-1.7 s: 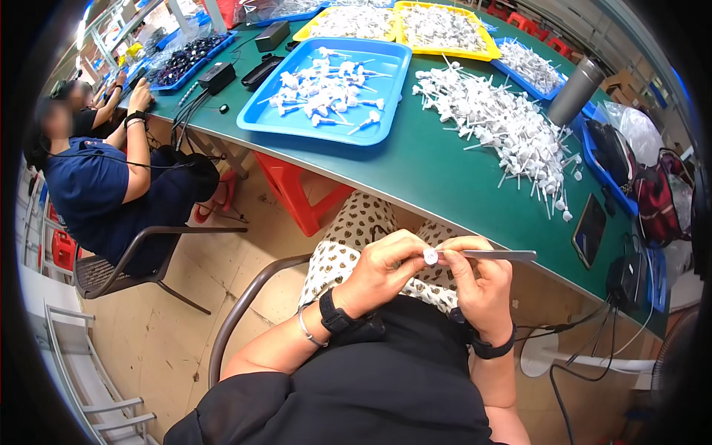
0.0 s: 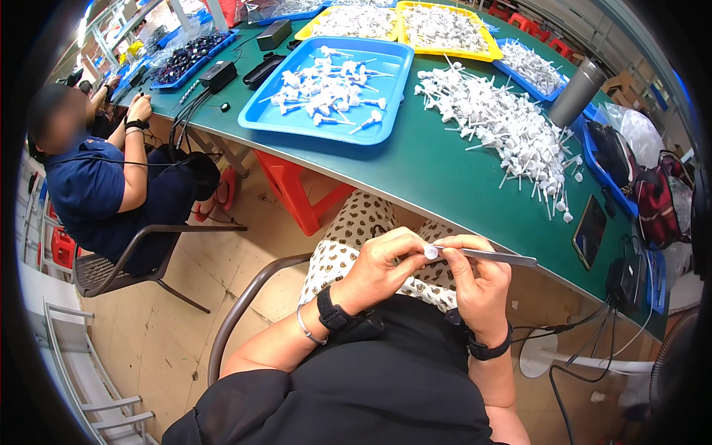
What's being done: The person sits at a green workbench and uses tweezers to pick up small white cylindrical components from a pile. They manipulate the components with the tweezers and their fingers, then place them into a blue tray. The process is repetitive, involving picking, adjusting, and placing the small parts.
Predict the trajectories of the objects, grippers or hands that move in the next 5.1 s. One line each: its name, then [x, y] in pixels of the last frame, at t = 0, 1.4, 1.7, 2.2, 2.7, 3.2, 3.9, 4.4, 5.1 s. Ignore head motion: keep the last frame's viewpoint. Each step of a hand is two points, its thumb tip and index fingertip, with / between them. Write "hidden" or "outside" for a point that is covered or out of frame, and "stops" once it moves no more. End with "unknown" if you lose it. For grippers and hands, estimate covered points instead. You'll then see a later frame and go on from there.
metal tweezers: [487, 255] [485, 255] [486, 254] [477, 262] [504, 245] [550, 238] [572, 237] [536, 239] [489, 254]
small white stemmed component: hidden hidden hidden hidden hidden hidden hidden [463, 179] [427, 243]
right hand: [447, 249]/[444, 244] [446, 251]/[443, 246] [445, 251]/[443, 245] [440, 257]/[441, 254] [472, 240]/[473, 231] [528, 228]/[525, 219] [555, 224]/[548, 216] [514, 228]/[509, 219] [455, 249]/[454, 237]

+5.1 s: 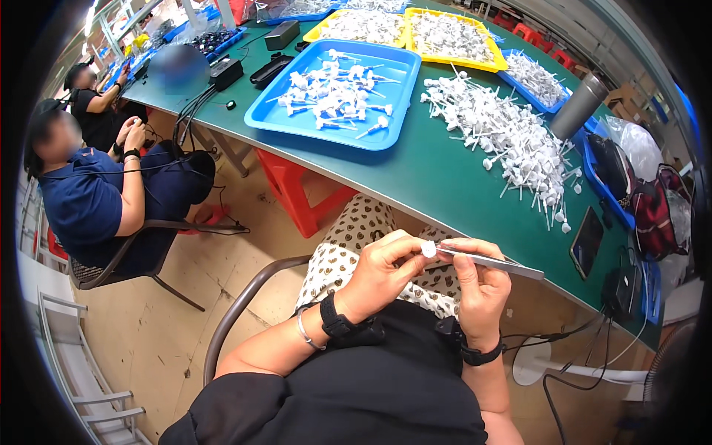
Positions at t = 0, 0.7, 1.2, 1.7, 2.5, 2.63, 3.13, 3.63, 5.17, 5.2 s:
right hand: [457, 256]/[456, 244] [451, 253]/[449, 245] [455, 251]/[449, 246] [450, 257]/[445, 255] [450, 255]/[447, 249] [448, 255]/[447, 248] [448, 255]/[447, 249] [444, 257]/[443, 251] stops

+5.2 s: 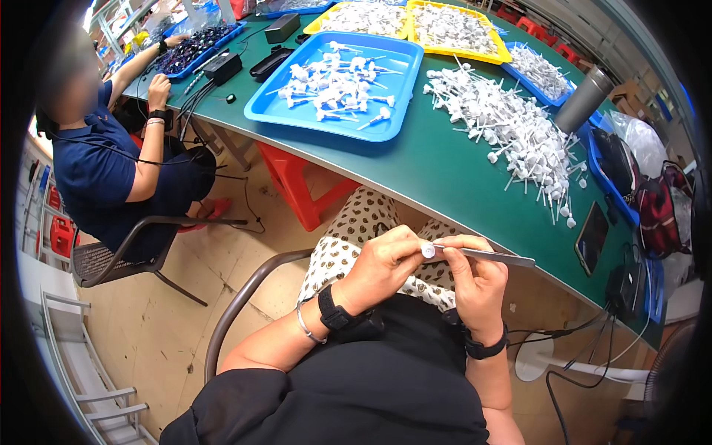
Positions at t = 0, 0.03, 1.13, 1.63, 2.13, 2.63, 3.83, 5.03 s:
metal tweezers: [484, 255] [484, 255] [486, 251] [547, 245] [575, 245] [570, 236] [536, 243] [485, 257]
small white stemmed component: [427, 249] [427, 249] [429, 260] [418, 217] hidden hidden hidden hidden
small white stemmed component: hidden hidden hidden hidden hidden hidden [453, 221] [424, 248]
left hand: [428, 253]/[430, 248] [428, 253]/[430, 249] [427, 261]/[438, 253] [420, 220]/[428, 216] [439, 120]/[447, 112] [485, 163]/[486, 159] [456, 235]/[459, 214] [420, 255]/[424, 248]
right hand: [445, 249]/[444, 243] [445, 249]/[444, 242] [449, 253]/[445, 252] [523, 235]/[520, 225] [559, 234]/[552, 224] [554, 227]/[545, 218] [521, 236]/[514, 226] [450, 252]/[447, 242]

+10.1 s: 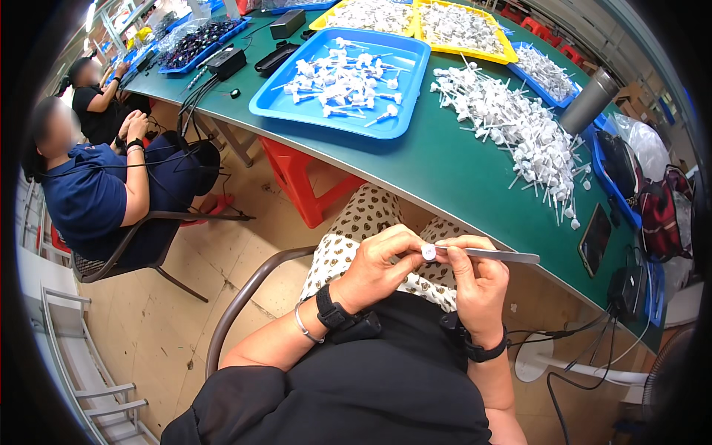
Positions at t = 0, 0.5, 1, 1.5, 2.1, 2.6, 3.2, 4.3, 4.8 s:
metal tweezers: [487, 254] [491, 257] [485, 258] [484, 258] [477, 266] [495, 251] [564, 242] [546, 244] [504, 255]
small white stemmed component: hidden hidden hidden hidden hidden hidden hidden [464, 212] [438, 242]
left hand: [422, 257]/[427, 250] [423, 255]/[427, 248] [423, 257]/[427, 250] [422, 257]/[426, 250] [423, 261]/[426, 255] [418, 251]/[425, 246] [348, 71]/[340, 41] [461, 214]/[468, 207] [439, 253]/[450, 245]
right hand: [451, 249]/[444, 245] [451, 251]/[450, 242] [444, 253]/[444, 246] [445, 252]/[443, 246] [439, 256]/[439, 252] [463, 247]/[463, 234] [549, 232]/[543, 221] [525, 235]/[522, 224] [473, 250]/[473, 235]

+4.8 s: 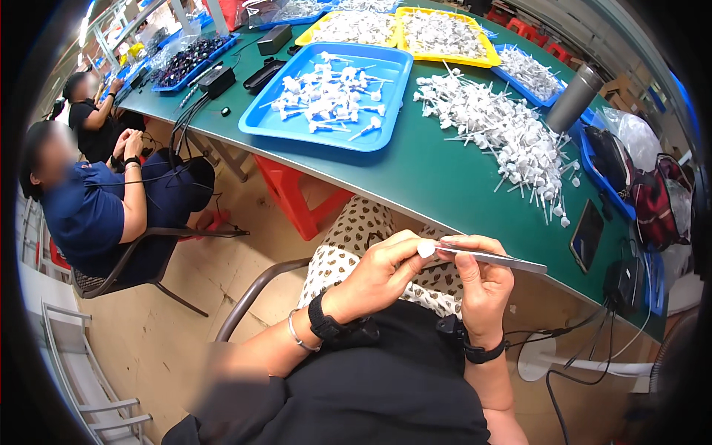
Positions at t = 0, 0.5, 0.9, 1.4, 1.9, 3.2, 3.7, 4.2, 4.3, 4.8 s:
metal tweezers: [491, 257] [482, 259] stops
right hand: [459, 254]/[459, 239] [447, 256]/[446, 244] [440, 257]/[440, 248] stops

